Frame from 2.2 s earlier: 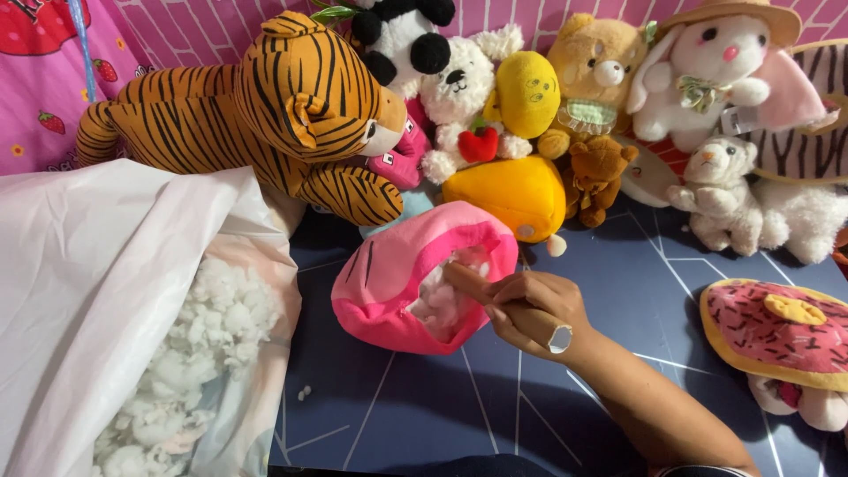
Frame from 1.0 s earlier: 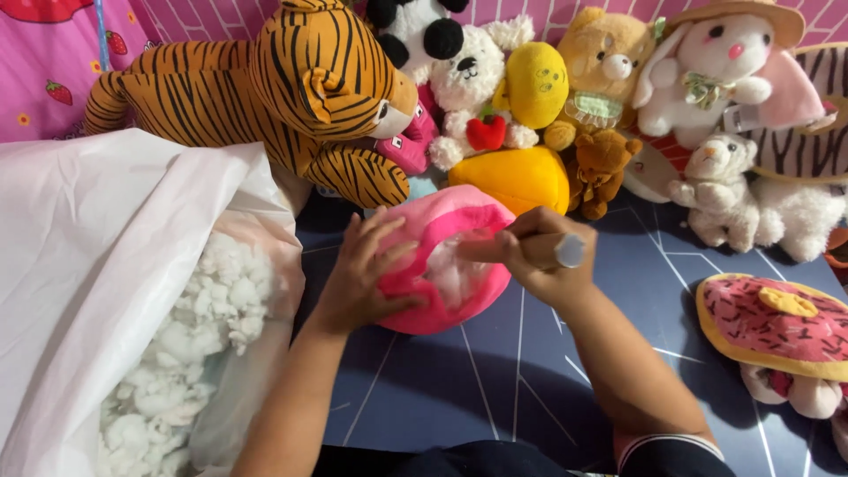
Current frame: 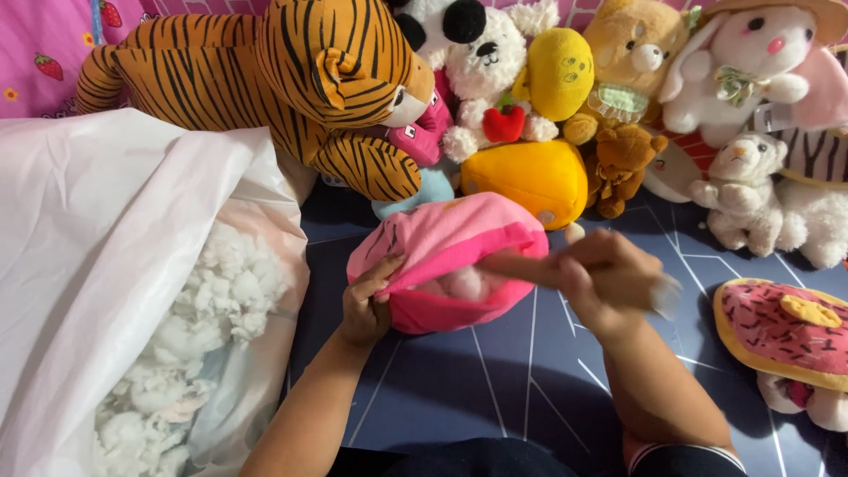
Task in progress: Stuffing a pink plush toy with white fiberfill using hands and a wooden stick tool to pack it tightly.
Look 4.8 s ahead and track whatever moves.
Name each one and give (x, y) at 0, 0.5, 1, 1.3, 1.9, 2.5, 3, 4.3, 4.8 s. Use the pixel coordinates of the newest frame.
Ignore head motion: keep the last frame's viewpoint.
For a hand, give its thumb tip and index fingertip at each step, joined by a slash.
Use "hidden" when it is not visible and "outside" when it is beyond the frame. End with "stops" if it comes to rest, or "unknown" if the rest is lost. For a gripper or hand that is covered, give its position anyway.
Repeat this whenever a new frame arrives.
brown tube-shaped stuffing stick: (576, 278) (502, 272) (467, 293) (527, 280) (455, 304) (487, 268) (491, 256) (524, 306) (541, 297)
left hand: (386, 297)/(391, 282) (414, 322)/(396, 248) (386, 299)/(396, 280) (380, 301)/(391, 278) (396, 302)/(396, 283) (376, 289)/(387, 269) (378, 288)/(388, 273) (376, 281)/(388, 267) (363, 252)/(377, 244)
right hand: (554, 269)/(556, 264) (480, 256)/(494, 267) (446, 292)/(462, 307) (505, 270)/(523, 284) (426, 307)/(438, 297) (459, 258)/(493, 278) (471, 252)/(484, 252) (501, 299)/(504, 296) (526, 279)/(530, 286)

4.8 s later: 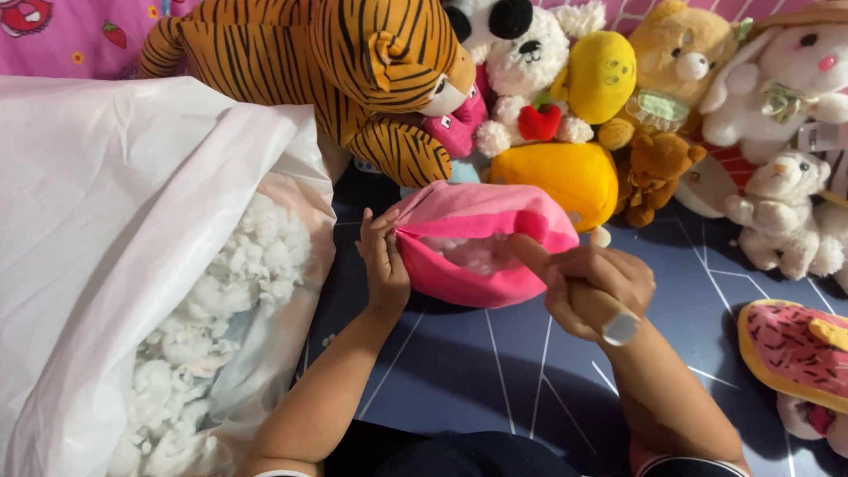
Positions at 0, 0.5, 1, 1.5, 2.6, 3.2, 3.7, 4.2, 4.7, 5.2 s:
brown tube-shaped stuffing stick: (570, 286) (584, 297) (547, 305) (543, 286) (539, 286) (542, 239) (556, 277) (524, 257) (505, 266) (539, 239)
left hand: (390, 231)/(404, 225) (400, 238)/(418, 231) (416, 247)/(428, 239) (420, 255)/(431, 250) (417, 247)/(428, 246) (405, 245)/(422, 238) (438, 262)/(431, 243) (420, 261)/(417, 249) stops
right hand: (555, 267)/(559, 275) (564, 287)/(572, 296) (528, 294)/(527, 294) (517, 277)/(522, 285) (503, 277)/(527, 303) (515, 235)/(531, 253) (535, 270)/(537, 267) (505, 241)/(531, 259) (476, 254)/(499, 268) (514, 231)/(528, 226)

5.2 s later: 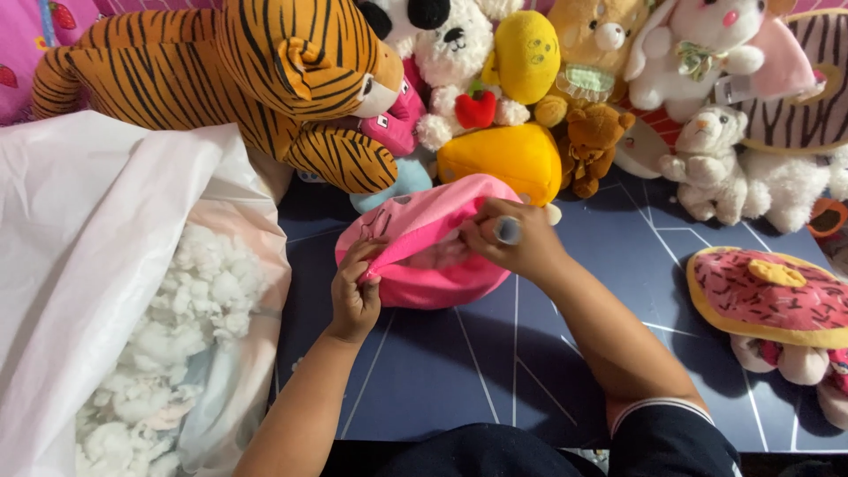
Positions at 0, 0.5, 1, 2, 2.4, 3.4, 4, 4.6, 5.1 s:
brown tube-shaped stuffing stick: (490, 233) (502, 221) (479, 275) (507, 244) (466, 251) (454, 262) (510, 256) (524, 270) (517, 264)
right hand: (465, 229)/(478, 222) (486, 224)/(499, 218) (448, 282)/(452, 271) (484, 236)/(485, 237) (450, 254)/(453, 255) (426, 263)/(452, 270) (487, 251)/(503, 262) (502, 271)/(515, 288) (500, 262)/(521, 285)

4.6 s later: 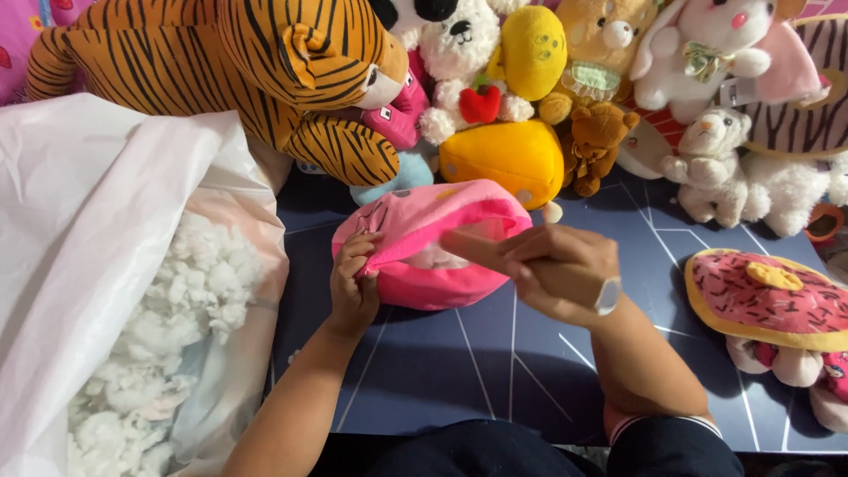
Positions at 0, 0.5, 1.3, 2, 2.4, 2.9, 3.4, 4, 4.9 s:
brown tube-shaped stuffing stick: (530, 268) (523, 261) (470, 257) (524, 259) (514, 255) (547, 230) (544, 237) (513, 269) (475, 286)
right hand: (509, 268)/(520, 286) (506, 260)/(526, 283) (443, 263)/(458, 272) (504, 255)/(508, 250) (499, 241)/(510, 250) (523, 210)/(547, 245) (511, 227)/(521, 221) (492, 259)/(507, 288) (445, 290)/(447, 286)

